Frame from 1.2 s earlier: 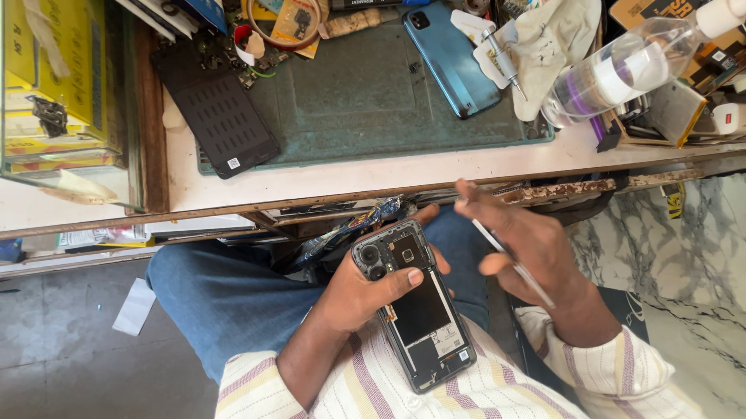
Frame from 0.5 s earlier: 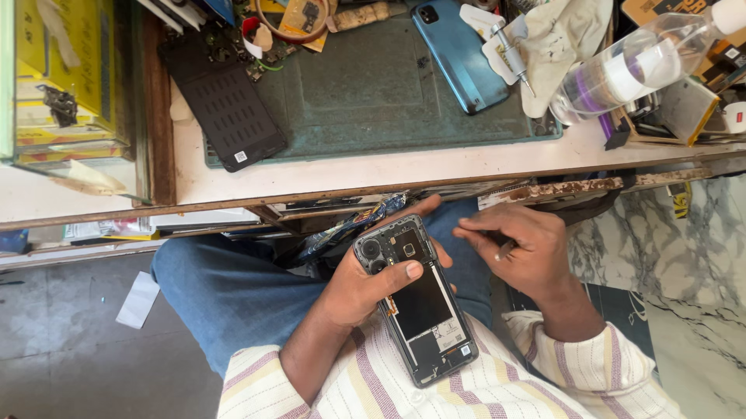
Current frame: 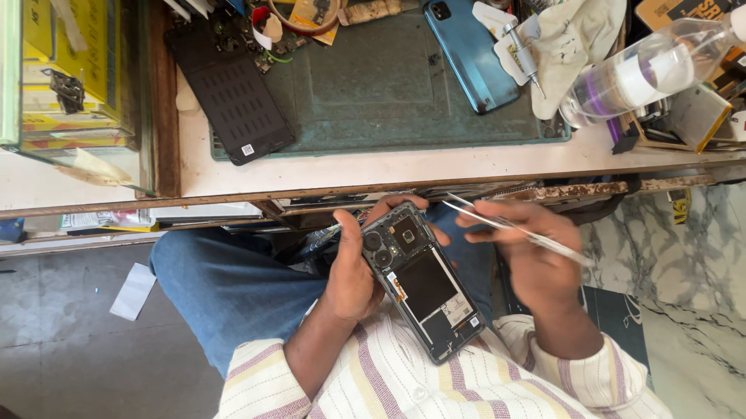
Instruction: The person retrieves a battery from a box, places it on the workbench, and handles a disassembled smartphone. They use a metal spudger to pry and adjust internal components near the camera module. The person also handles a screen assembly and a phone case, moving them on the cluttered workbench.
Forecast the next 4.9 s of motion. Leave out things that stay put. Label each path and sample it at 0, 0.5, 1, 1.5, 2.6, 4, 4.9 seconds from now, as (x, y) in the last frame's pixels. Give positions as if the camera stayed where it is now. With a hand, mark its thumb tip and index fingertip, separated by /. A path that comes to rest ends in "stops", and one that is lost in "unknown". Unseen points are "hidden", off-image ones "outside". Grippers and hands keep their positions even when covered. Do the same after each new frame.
metal tweezers: (519, 232) (485, 264) (481, 268) (477, 280) (479, 286) (486, 284) (475, 265)
left hand: (336, 210)/(422, 204) (354, 206)/(410, 204) (360, 209)/(419, 197) (367, 214)/(426, 207) (368, 222)/(428, 214) stops
right hand: (516, 247)/(491, 231) (448, 258)/(455, 240) (444, 255)/(456, 250) (438, 254)/(451, 253) (439, 258)/(457, 259) (443, 263)/(459, 258) (433, 244)/(450, 239)

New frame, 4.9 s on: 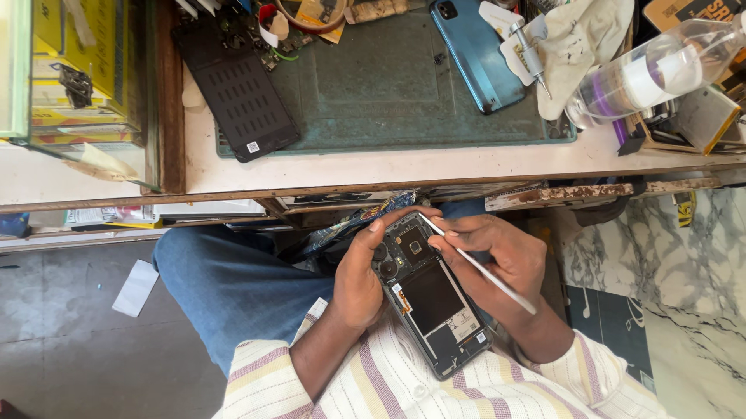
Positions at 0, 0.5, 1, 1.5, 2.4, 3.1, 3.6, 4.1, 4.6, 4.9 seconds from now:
metal tweezers: (479, 265) (490, 267) (486, 280) (496, 253) (498, 250) (497, 257) (506, 241) (513, 243) (512, 246) (529, 251)
left hand: (374, 220)/(428, 212) (364, 216)/(425, 212) (371, 225)/(428, 221) (373, 222)/(428, 214) (372, 221)/(429, 217) (374, 220)/(429, 214) (380, 218)/(442, 207) (383, 223)/(438, 206) (384, 226)/(441, 212) (378, 222)/(436, 207)
right hand: (438, 243)/(455, 239) (447, 252)/(459, 242) (442, 253)/(455, 251) (449, 242)/(462, 234) (461, 248)/(470, 232) (456, 229)/(471, 224) (464, 225)/(477, 216) (483, 229)/(490, 217) (492, 234)/(490, 226) (519, 236)/(500, 231)

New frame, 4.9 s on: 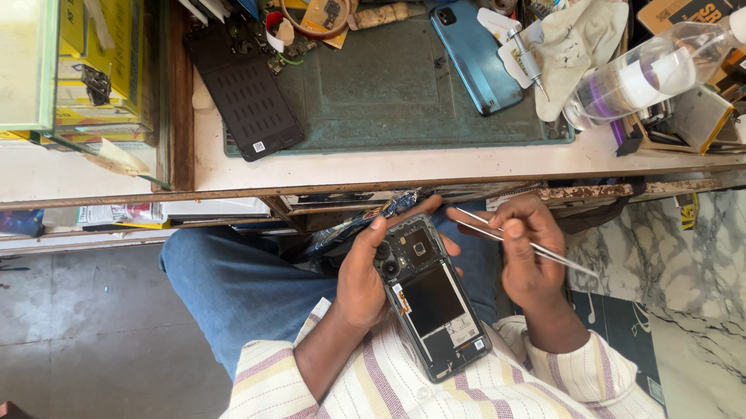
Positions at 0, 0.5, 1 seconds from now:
metal tweezers: (526, 243) (529, 237) (490, 252)
right hand: (515, 228)/(498, 225) (563, 224)/(477, 220) (453, 243)/(457, 229)

